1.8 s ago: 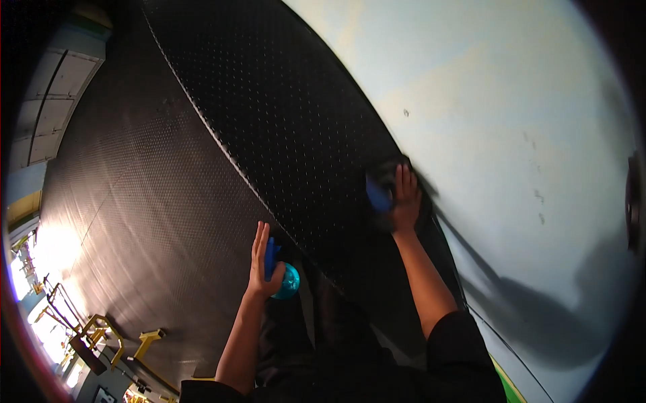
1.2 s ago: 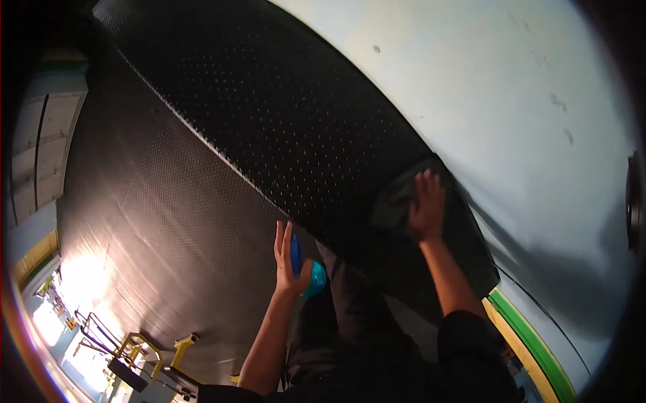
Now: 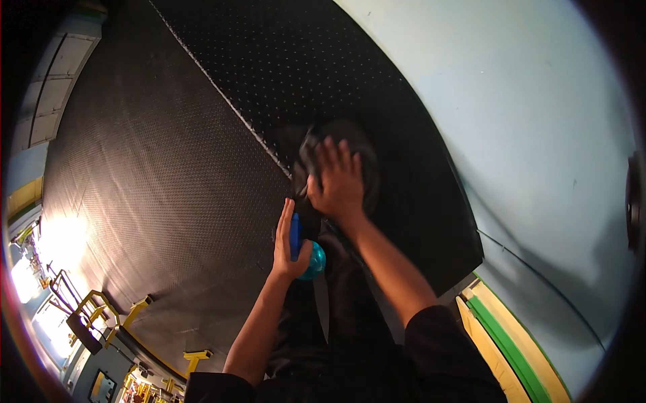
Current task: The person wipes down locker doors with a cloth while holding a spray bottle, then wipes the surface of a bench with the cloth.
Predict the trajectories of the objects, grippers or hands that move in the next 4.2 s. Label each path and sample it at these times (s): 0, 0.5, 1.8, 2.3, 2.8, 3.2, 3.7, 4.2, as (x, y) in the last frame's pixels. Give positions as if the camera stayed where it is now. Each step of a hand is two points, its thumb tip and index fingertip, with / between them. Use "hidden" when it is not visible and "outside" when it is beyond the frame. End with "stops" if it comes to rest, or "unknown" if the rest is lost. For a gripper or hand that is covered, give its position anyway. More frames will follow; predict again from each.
blue spray bottle: (307, 253) (333, 269) (360, 338) (384, 338) (400, 340) (396, 351) (403, 391) (444, 400)
blue and gray cloth: (333, 166) (423, 178) (415, 277) (399, 280) (466, 260) (409, 306) (417, 370) (464, 378)
left hand: (303, 246)/(288, 205) (328, 262)/(321, 222) (357, 333)/(354, 313) (379, 335)/(375, 315) (395, 337)/(394, 318) (395, 348)/(395, 332) (412, 385)/(425, 374) (455, 393)/(475, 383)
right hand: (315, 181)/(326, 147) (412, 183)/(430, 150) (417, 281)/(434, 260) (388, 294)/(399, 273) (454, 268)/(465, 250) (404, 324)/(402, 310) (421, 364)/(414, 360) (470, 375)/(475, 371)

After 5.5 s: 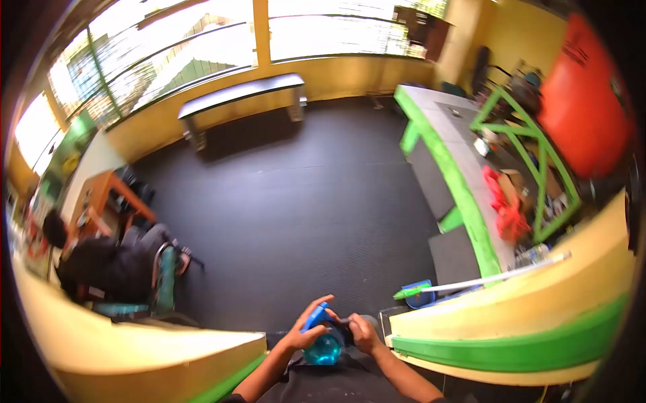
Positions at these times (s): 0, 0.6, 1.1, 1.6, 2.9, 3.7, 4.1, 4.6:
blue spray bottle: (322, 340) (333, 167) (350, 143) (409, 114) (454, 165) (468, 193) (455, 166) (447, 156)
blue and gray cloth: (355, 330) (382, 174) (405, 204) (420, 116) (490, 165) (508, 197) (503, 178) (490, 150)
left hand: (325, 332)/(331, 298) (330, 165)/(331, 132) (351, 142)/(362, 133) (407, 115)/(421, 118) (462, 168)/(460, 167) (473, 193)/(473, 193) (459, 164)/(459, 163) (449, 156)/(450, 155)
right hand: (347, 327)/(347, 323) (380, 175)/(386, 166) (391, 188)/(393, 192) (436, 133)/(435, 129) (498, 168)/(494, 169) (515, 202)/(507, 199) (509, 180)/(503, 180) (494, 150)/(491, 152)

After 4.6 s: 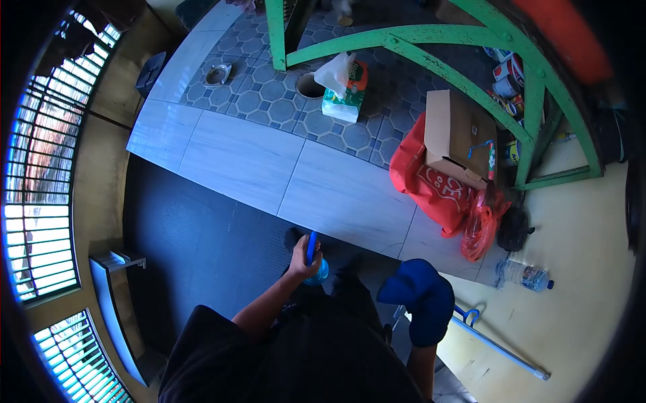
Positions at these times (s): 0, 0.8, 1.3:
blue spray bottle: (316, 265) (292, 245) (272, 245)
blue and gray cloth: (421, 297) (413, 293) (342, 260)
left hand: (317, 254)/(315, 243) (283, 229)/(280, 226) (270, 228)/(267, 222)
right hand: (433, 293)/(423, 281) (419, 287)/(414, 280) (345, 262)/(340, 248)

